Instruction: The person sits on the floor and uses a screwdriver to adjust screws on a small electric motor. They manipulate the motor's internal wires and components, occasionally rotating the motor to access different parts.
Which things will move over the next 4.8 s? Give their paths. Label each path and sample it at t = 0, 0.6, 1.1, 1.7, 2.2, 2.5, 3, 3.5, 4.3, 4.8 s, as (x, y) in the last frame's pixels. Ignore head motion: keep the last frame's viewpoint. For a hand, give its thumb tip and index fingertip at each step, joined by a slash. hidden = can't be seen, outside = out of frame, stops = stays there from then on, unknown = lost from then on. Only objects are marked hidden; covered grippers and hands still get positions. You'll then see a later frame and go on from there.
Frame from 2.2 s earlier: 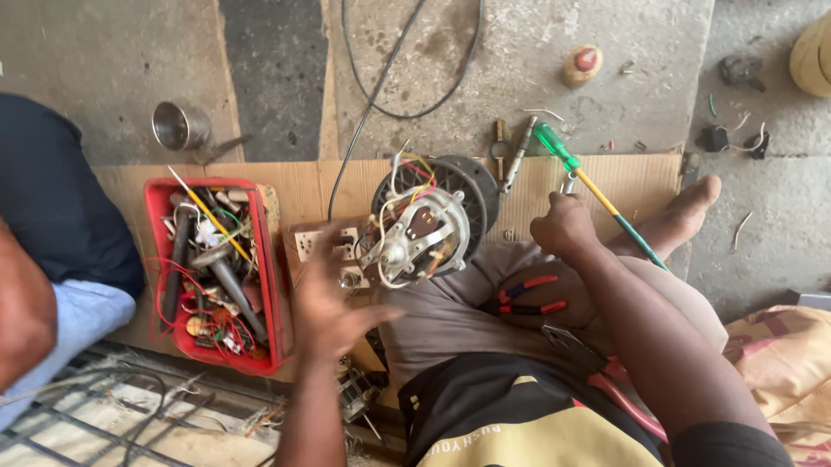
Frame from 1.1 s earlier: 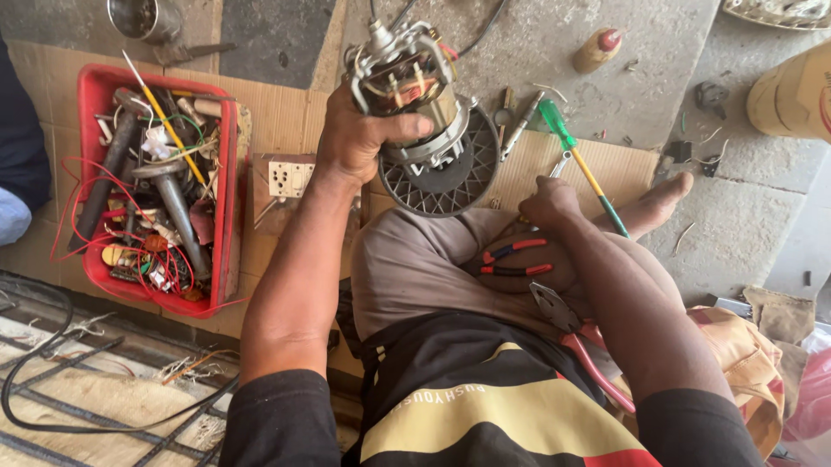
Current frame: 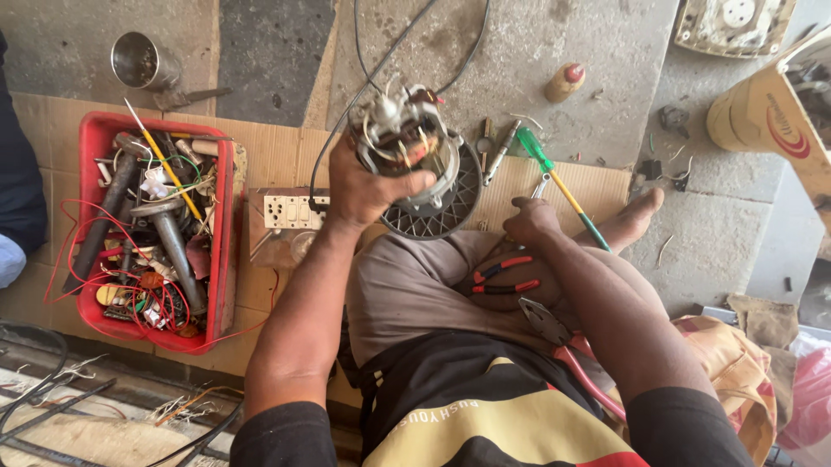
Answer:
small electric motor with wires: (404, 145) (406, 134) (402, 128) (382, 142) (374, 184) (383, 189) (433, 234) (441, 232) (449, 223) (482, 225)
yellow-handled screwdriver: hidden hidden hidden (520, 231) (526, 212) (576, 195) (607, 184) (536, 176) (538, 159) (557, 164)
left hand: (455, 158)/(429, 83) (463, 142)/(434, 71) (455, 131)/(437, 72) (398, 156)/(396, 86) (346, 222)/(352, 129) (353, 212)/(366, 138) (411, 253)/(444, 181) (422, 244)/(458, 190) (442, 240)/(470, 188) (498, 256)/(490, 201)
right hand: (492, 218)/(503, 184) (486, 217)/(504, 190) (485, 219)/(506, 193) (494, 208)/(506, 186) (511, 214)/(516, 185) (560, 187)/(555, 176) (581, 189)/(599, 173) (505, 188)/(522, 163) (516, 163)/(524, 149) (543, 150)/(535, 145)

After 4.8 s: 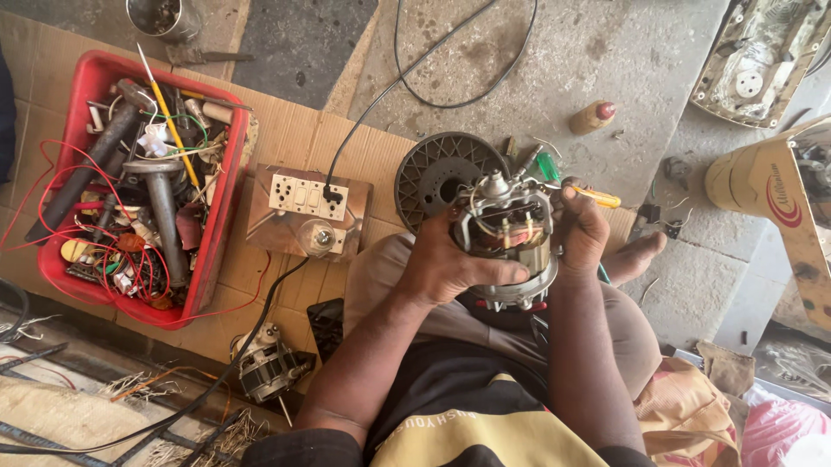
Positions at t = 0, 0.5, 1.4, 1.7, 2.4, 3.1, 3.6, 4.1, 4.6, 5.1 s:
small electric motor with wires: (505, 240) (507, 238) (511, 240) (522, 238) (592, 287) (615, 311) (631, 316) (640, 322) (640, 323) (654, 329)
yellow-handled screwdriver: (582, 193) (591, 205) (602, 207) (599, 210) (691, 285) (771, 350) (723, 351) (726, 364) (719, 358) (721, 356)
left hand: (521, 273)/(518, 218) (521, 261)/(523, 217) (519, 282)/(529, 219) (544, 267)/(542, 219) (612, 326)/(567, 259) (647, 344)/(593, 289) (660, 353)/(594, 290) (661, 372)/(600, 272) (666, 376)/(603, 295) (685, 374)/(673, 237)
right hand: (570, 177)/(563, 171) (573, 186)/(557, 178) (579, 195)/(562, 188) (571, 187)/(544, 178) (670, 248)/(665, 236) (732, 320)/(747, 318) (668, 320)/(693, 323) (675, 334)/(702, 334) (666, 324)/(692, 328) (665, 321)/(687, 324)

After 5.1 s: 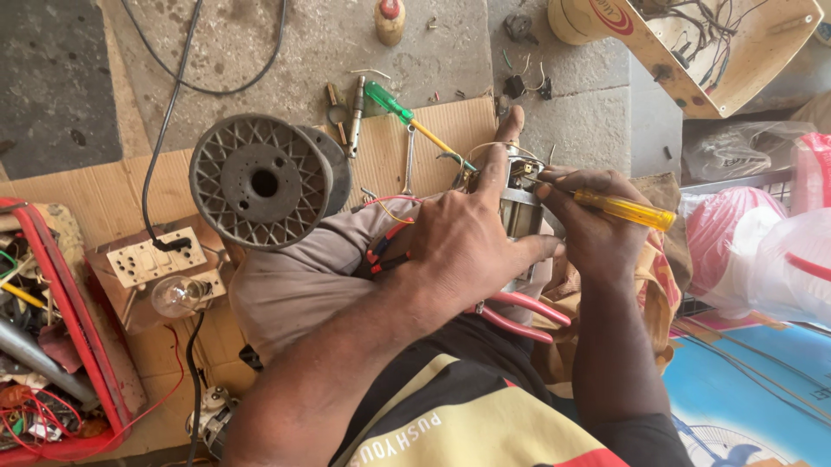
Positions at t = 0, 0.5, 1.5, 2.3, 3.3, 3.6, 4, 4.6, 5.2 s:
small electric motor with wires: (517, 215) (510, 235) (507, 233) (484, 233) (468, 236) (469, 236) (466, 238) (457, 237) (469, 233)
yellow-handled screwdriver: (604, 201) (601, 217) (592, 220) (558, 221) (613, 212) (621, 230) (620, 265) (546, 231) (534, 207)
left hand: (560, 244)/(495, 113) (501, 213)/(492, 175) (493, 228)/(506, 155) (477, 196)/(489, 171) (457, 189)/(454, 174) (455, 189)/(453, 173) (449, 189)/(442, 174) (438, 189)/(436, 174) (456, 188)/(454, 173)
right hand: (546, 193)/(564, 186) (543, 210)/(562, 203) (533, 218)/(552, 209) (506, 211)/(520, 201) (547, 199)/(559, 190) (633, 221)/(639, 215) (591, 231)/(587, 202) (535, 235)/(527, 205) (524, 217)/(515, 199)

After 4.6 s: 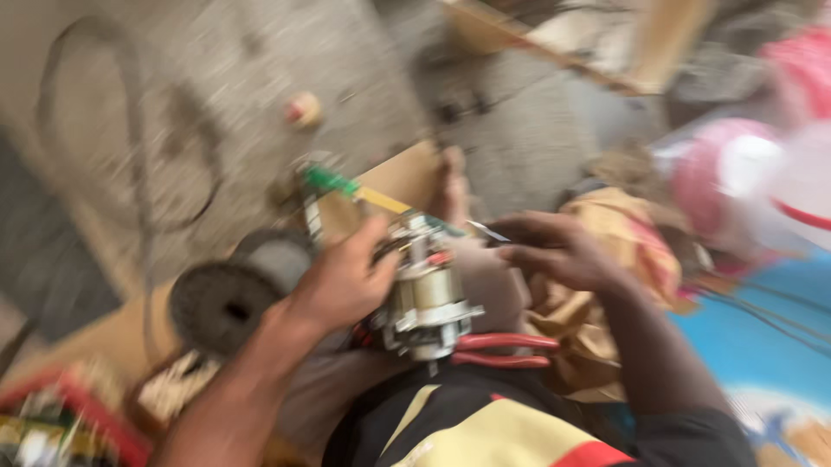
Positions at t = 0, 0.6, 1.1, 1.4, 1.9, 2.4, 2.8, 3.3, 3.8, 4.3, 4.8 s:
yellow-handled screwdriver: (517, 245) (485, 242) stops
left hand: (391, 254)/(385, 240) (405, 249)/(399, 235) (408, 250)/(401, 235) (408, 249)/(401, 236) (404, 251)/(399, 239) (405, 250)/(400, 238) (406, 250)/(400, 237) (407, 248)/(400, 236) (404, 244)/(399, 229) (408, 243)/(400, 232) (411, 248)/(402, 232)
right hand: (507, 253)/(491, 224) (479, 254)/(465, 240) (468, 254)/(451, 242) stops

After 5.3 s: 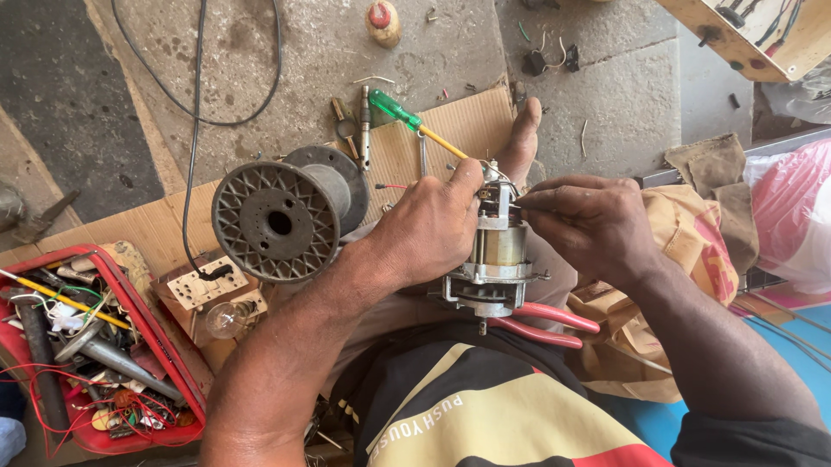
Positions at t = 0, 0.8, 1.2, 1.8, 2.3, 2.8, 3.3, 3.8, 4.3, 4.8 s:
small electric motor with wires: (491, 248) (480, 242) (455, 212) (364, 254) (314, 253) (319, 247) (316, 254) (318, 282) (318, 272) (316, 281)
yellow-handled screwdriver: (554, 215) (570, 200) (573, 220) (435, 193) (375, 193) (379, 189) (375, 188) (392, 211) (385, 192) (382, 224)
left hand: (475, 201)/(469, 183) (513, 246)/(454, 143) (467, 225)/(403, 156) (340, 300)/(309, 202) (293, 298)/(255, 216) (303, 297)/(257, 221) (289, 301)/(259, 228) (269, 295)/(286, 249) (269, 279)/(291, 237) (272, 290)/(298, 250)
right hand: (532, 216)/(525, 201) (562, 203)/(558, 190) (572, 202)/(563, 179) (428, 206)/(417, 190) (373, 206)/(355, 184) (377, 196)/(364, 179) (370, 200)/(356, 181) (394, 214)/(372, 197) (392, 219)/(377, 194) (386, 238)/(372, 220)

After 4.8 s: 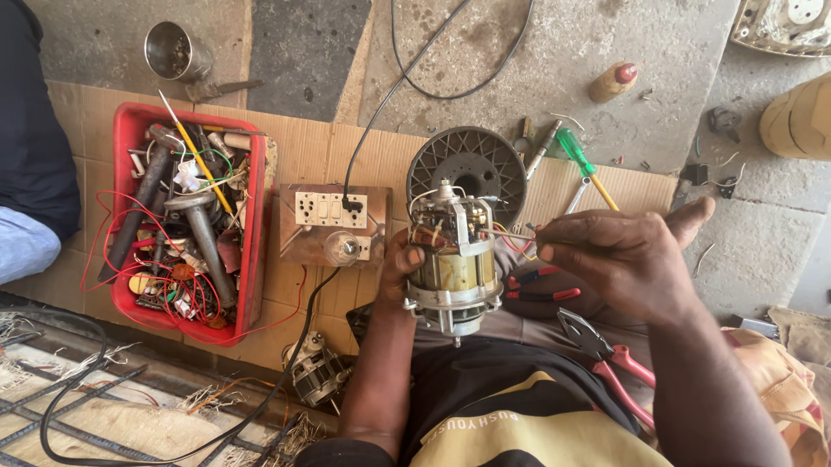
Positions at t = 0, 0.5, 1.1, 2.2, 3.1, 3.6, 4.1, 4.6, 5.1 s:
yellow-handled screwdriver: (556, 243) (545, 239) (553, 245) (550, 238) (550, 240) (547, 236) (535, 243) (547, 243) (563, 245)
right hand: (553, 256)/(547, 236) (555, 253)/(546, 236) (562, 257)/(553, 239) (550, 254)/(545, 237) (549, 258)/(546, 245) (545, 251)/(544, 237) (528, 255)/(529, 238) (546, 260)/(542, 242) (563, 252)/(550, 241)

